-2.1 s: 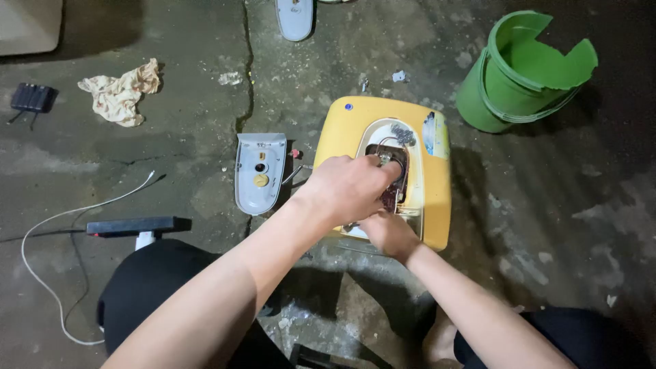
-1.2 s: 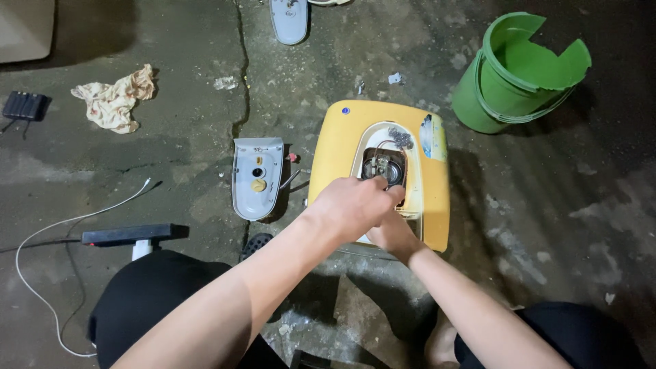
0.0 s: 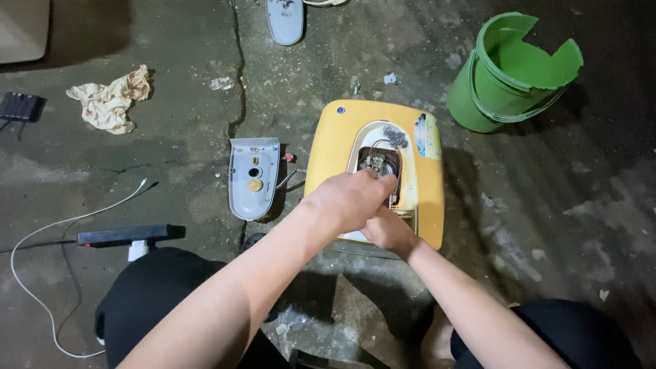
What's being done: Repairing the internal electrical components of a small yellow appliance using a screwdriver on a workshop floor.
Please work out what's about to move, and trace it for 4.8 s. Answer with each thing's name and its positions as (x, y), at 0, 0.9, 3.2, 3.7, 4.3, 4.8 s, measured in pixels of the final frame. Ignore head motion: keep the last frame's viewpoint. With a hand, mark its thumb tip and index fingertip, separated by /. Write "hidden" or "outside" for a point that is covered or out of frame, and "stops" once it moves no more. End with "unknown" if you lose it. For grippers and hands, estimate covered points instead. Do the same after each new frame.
left hand: (365, 208)/(383, 188) (370, 207)/(370, 180) (382, 199)/(376, 181) (390, 206)/(384, 190) (383, 209)/(380, 191) (364, 212)/(374, 187)
right hand: (353, 222)/(350, 221) (346, 237)/(353, 228) outside unknown

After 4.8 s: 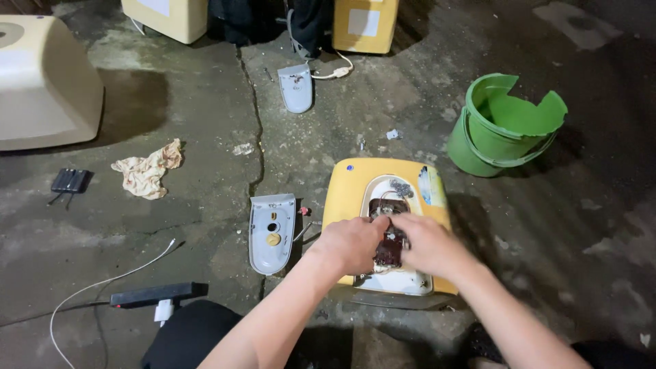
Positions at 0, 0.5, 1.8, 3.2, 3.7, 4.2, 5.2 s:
orange-handled screwdriver: hidden hidden hidden (339, 249) (338, 248) (345, 248) (326, 252)
left hand: (365, 254)/(373, 229) (375, 251)/(367, 225) (384, 251)/(370, 219) (340, 261)/(326, 243) (336, 259)/(325, 240) (343, 259)/(338, 240) (325, 266)/(328, 239)
right hand: (409, 240)/(388, 213) (367, 270)/(383, 260) (371, 278)/(363, 255) (393, 244)/(391, 230) (376, 270)/(377, 259) (367, 273)/(367, 269) (374, 273)/(369, 267)

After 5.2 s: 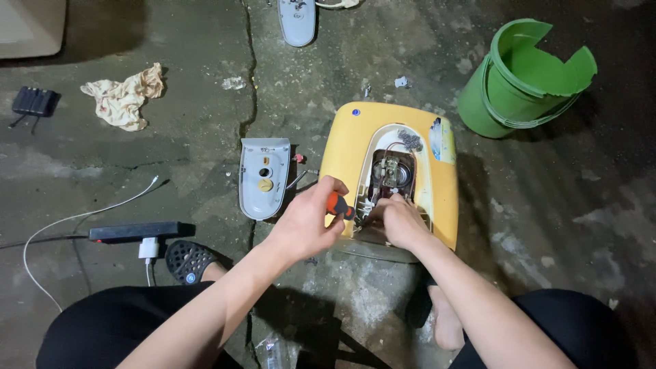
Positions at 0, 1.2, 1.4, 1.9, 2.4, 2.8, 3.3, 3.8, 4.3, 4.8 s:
orange-handled screwdriver: (339, 206) (357, 207) (351, 204) (367, 216) (369, 210) (371, 206) (373, 202) (364, 202) (367, 197) (373, 195)
left hand: (338, 221)/(342, 192) (357, 221)/(360, 197) (353, 213)/(351, 190) (361, 224)/(375, 200) (370, 233)/(392, 210) (366, 221)/(378, 206) (369, 217)/(372, 198) (373, 223)/(371, 187) stops
right hand: (378, 230)/(373, 224) (366, 231)/(371, 226) (367, 229)/(369, 228) (369, 228)/(375, 224) (368, 232)/(378, 214) (366, 230)/(380, 212) (402, 210)/(397, 191) (366, 202)/(370, 173) (373, 198)/(374, 175) (372, 202)/(378, 188)

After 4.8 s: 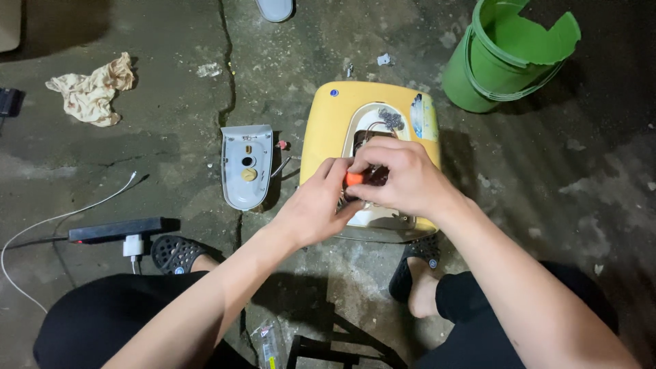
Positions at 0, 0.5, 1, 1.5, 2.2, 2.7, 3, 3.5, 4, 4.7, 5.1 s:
orange-handled screwdriver: (354, 180) (351, 178) (349, 179) (348, 181) (342, 194) hidden hidden hidden (343, 190) (339, 181) (340, 179)
left hand: (359, 205)/(352, 167) (348, 195)/(356, 146) (352, 193)/(357, 162) (354, 192)/(355, 167) (358, 196)/(348, 185) (359, 191)/(357, 180) (337, 215)/(356, 181) (349, 206)/(361, 172) (344, 200)/(351, 169) (337, 204)/(358, 182) (344, 206)/(348, 188)
right hand: (353, 188)/(358, 173) (361, 189)/(356, 166) (365, 189)/(368, 178) (363, 189)/(365, 182) (361, 189)/(364, 186) (353, 204)/(359, 206) (359, 213)/(361, 202) (356, 211)/(360, 210) (355, 215)/(367, 209) (361, 220)/(370, 214) (385, 209)/(388, 184)

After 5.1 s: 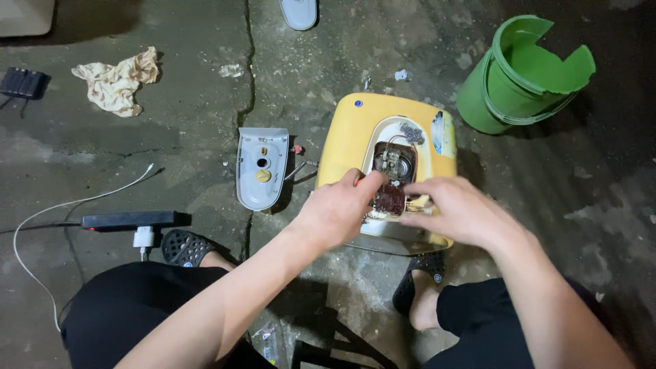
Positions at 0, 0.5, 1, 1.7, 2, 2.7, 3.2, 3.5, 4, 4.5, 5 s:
orange-handled screwdriver: (361, 183) (362, 183) (360, 185) (360, 184) (369, 196) (376, 198) (364, 190) (369, 192) stops
left hand: (364, 210)/(369, 193) (367, 209)/(368, 188) (368, 210)/(369, 190) (362, 212)/(372, 193) (369, 210)/(365, 188) (368, 213)/(382, 189) (365, 206)/(362, 178) (363, 208)/(369, 183) stops
right hand: (405, 216)/(407, 192) (360, 231)/(380, 220) (351, 219)/(358, 199) (352, 248)/(349, 215) (369, 209)/(370, 195) (375, 208)/(370, 194) (369, 181)/(371, 197) (372, 187)/(372, 196) (370, 190)/(365, 199) (367, 187)/(364, 202) (363, 189)/(362, 202)

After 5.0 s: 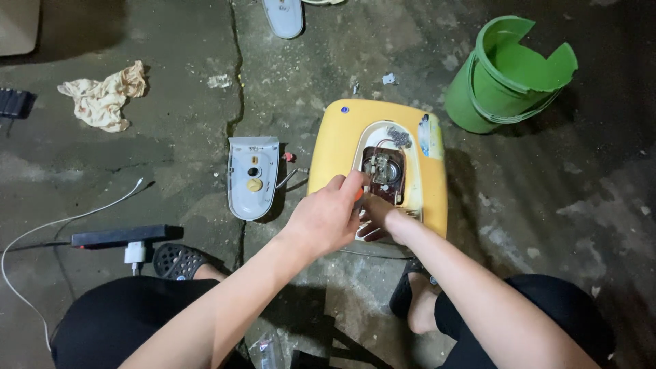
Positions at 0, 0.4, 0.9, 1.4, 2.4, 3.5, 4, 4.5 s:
right hand: (354, 196)/(354, 209) (354, 195)/(352, 207) (358, 193)/(357, 201) (358, 196)/(356, 203) (367, 214)/(378, 223) (368, 220)/(378, 223) (364, 223)/(372, 221) (363, 223)/(371, 224)

